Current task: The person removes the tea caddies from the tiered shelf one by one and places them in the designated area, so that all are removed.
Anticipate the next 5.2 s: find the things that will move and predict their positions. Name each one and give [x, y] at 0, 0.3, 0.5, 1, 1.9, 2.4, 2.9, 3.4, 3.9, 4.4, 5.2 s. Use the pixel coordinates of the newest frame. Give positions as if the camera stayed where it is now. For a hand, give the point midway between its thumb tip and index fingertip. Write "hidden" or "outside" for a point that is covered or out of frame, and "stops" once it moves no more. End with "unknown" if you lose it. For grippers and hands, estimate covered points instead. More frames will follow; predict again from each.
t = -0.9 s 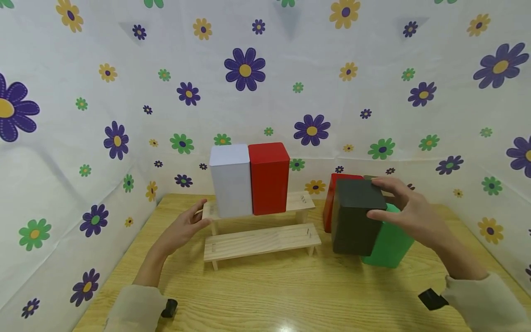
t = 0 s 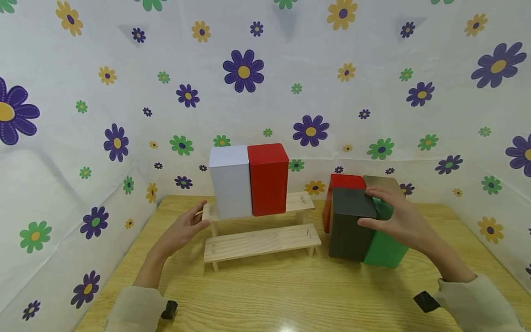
right hand: [361, 206] [360, 211] [360, 215] [364, 215] [353, 200] [337, 188] [320, 178] [307, 168] [298, 161] [289, 155] [280, 155]

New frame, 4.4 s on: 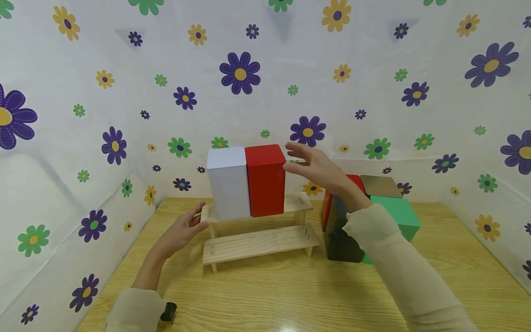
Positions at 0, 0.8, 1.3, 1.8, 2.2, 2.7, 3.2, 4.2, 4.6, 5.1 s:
red tea caddy: [266, 180] [266, 180] [267, 181] [275, 182] [283, 185] [295, 194] [313, 206] [344, 236] [361, 244] [385, 253]
right hand: [286, 156] [277, 156] [278, 156] [287, 156] [296, 158] [308, 165] [326, 176] [360, 202] [378, 212] [402, 222]

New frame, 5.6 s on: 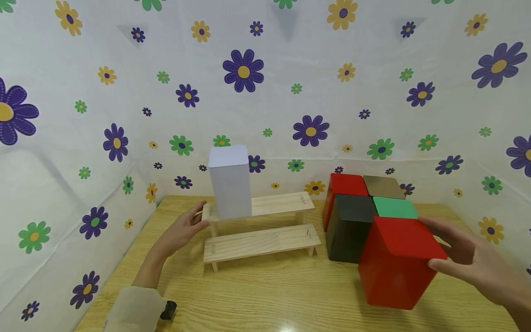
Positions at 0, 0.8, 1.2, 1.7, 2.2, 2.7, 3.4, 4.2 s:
red tea caddy: [400, 263] [403, 274] [403, 272] [400, 267] [399, 267] [411, 263] stops
right hand: [417, 233] [420, 246] [422, 250] [420, 247] [420, 245] [427, 227] [404, 200] [357, 182]

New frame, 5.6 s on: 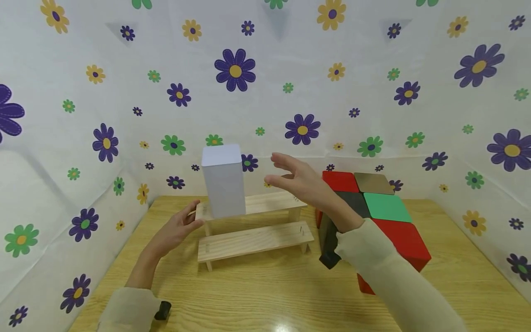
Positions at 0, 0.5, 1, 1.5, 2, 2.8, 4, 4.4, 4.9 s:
white tea caddy: [224, 180] [224, 180] [224, 180] [224, 181] [231, 186] [246, 202] [312, 236] [332, 241] [341, 248]
right hand: [270, 166] [251, 159] [244, 156] [239, 155] [246, 159] [261, 173] [323, 206] [343, 213] [353, 222]

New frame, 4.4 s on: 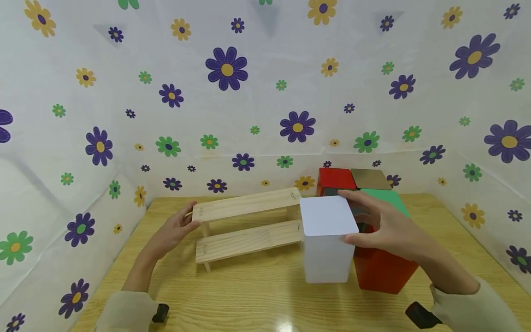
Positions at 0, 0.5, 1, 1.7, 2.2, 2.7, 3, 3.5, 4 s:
white tea caddy: [329, 239] [338, 246] [338, 247] [337, 251] [344, 253] stops
right hand: [338, 211] [349, 220] [345, 225] [343, 234] [353, 236] [358, 238] [360, 238] stops

